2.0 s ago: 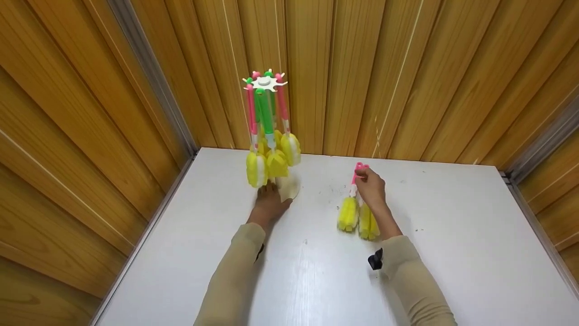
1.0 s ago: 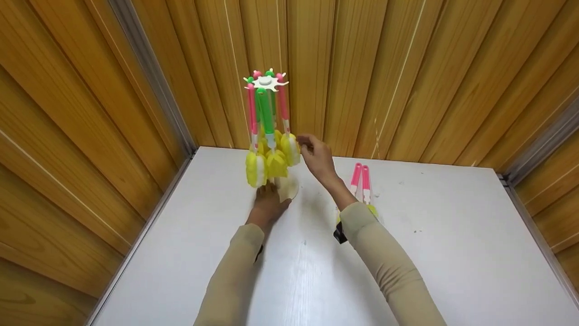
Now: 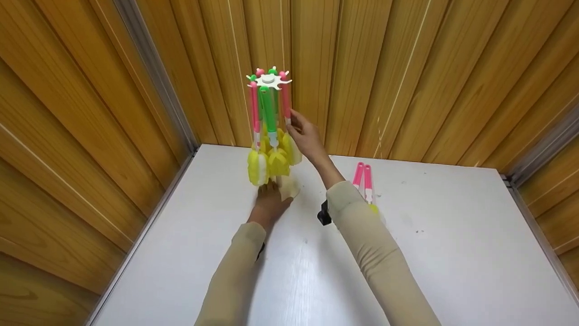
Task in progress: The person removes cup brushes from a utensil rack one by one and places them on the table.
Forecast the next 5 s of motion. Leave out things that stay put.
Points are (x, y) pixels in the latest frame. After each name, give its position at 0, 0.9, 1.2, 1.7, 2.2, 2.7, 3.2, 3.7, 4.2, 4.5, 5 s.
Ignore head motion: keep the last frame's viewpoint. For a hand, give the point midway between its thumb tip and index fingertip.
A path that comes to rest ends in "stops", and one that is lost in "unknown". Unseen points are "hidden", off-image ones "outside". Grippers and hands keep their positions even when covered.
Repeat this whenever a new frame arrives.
pink-handled yellow sponge cup brush: (289, 122) (285, 126) (287, 126) (291, 125) (295, 124) (296, 124) (301, 122) (309, 127) (314, 130) (321, 133) (333, 138)
right hand: (292, 120) (290, 125) (292, 126) (295, 124) (299, 123) (300, 123) (305, 121) (311, 128) (318, 130) (325, 132) (338, 137)

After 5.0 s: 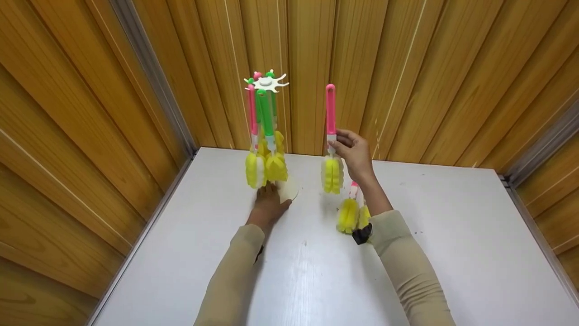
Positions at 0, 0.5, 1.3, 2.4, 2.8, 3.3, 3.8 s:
pink-handled yellow sponge cup brush: (331, 139) (344, 148) (369, 165) (395, 186) (395, 193) (393, 199) (393, 200)
right hand: (336, 139) (349, 146) (373, 162) (400, 180) (401, 187) (399, 193) (401, 194)

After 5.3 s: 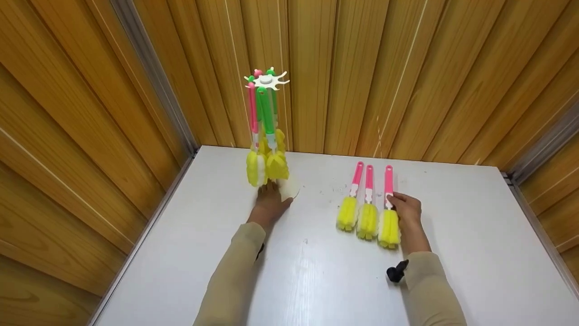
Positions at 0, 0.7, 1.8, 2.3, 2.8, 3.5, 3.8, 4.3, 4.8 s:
right hand: (395, 197) (392, 196) (390, 195) (390, 197) (390, 196) (391, 191) (385, 183) (358, 173) (323, 152)

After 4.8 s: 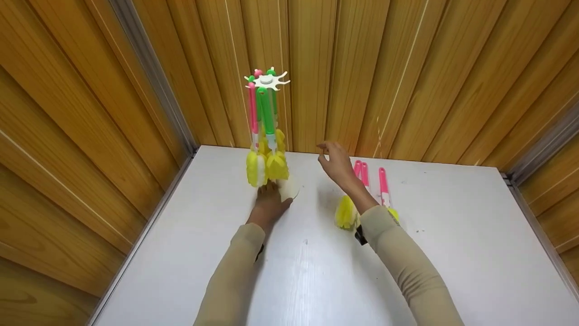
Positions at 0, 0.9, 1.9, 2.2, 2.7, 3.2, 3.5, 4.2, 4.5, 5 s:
green-handled yellow sponge cup brush: (276, 113) (276, 113) (276, 114) (277, 112) (281, 107) (284, 110) (289, 114) (301, 128) (303, 136) (311, 146)
right hand: (323, 153) (283, 123) (279, 118) (280, 115) (287, 111) (289, 114) (293, 119) (303, 133) (307, 139) (311, 149)

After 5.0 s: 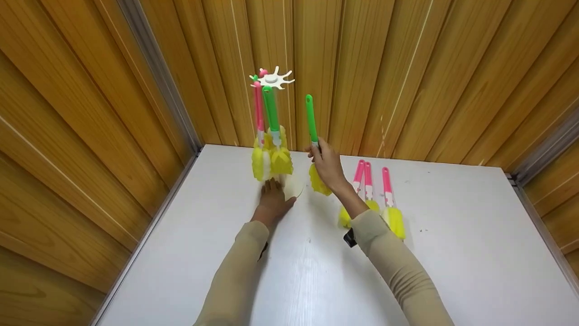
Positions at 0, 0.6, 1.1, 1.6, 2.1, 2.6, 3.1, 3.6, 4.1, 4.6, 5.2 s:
green-handled yellow sponge cup brush: (315, 145) (314, 150) (320, 153) (330, 155) (344, 155) (348, 161) (362, 164) (374, 167) (387, 173) (402, 179) (417, 187)
right hand: (315, 148) (316, 150) (322, 150) (333, 153) (347, 155) (353, 161) (365, 164) (380, 166) (393, 171) (409, 176) (423, 184)

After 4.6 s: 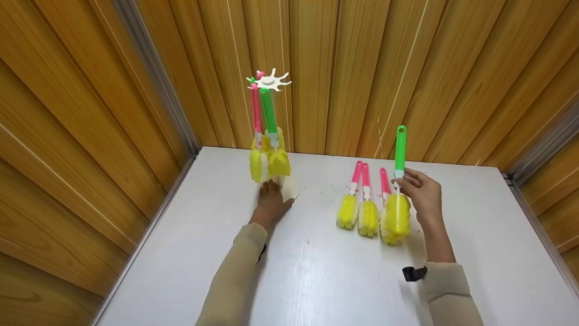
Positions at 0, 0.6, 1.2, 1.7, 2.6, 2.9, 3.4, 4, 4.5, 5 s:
green-handled yellow sponge cup brush: (399, 179) (414, 188) (419, 196) (417, 200) (405, 200) (409, 201) (407, 204) (402, 202) stops
right hand: (406, 176) (420, 185) (426, 193) (423, 196) (412, 196) (415, 196) (414, 199) (407, 198) stops

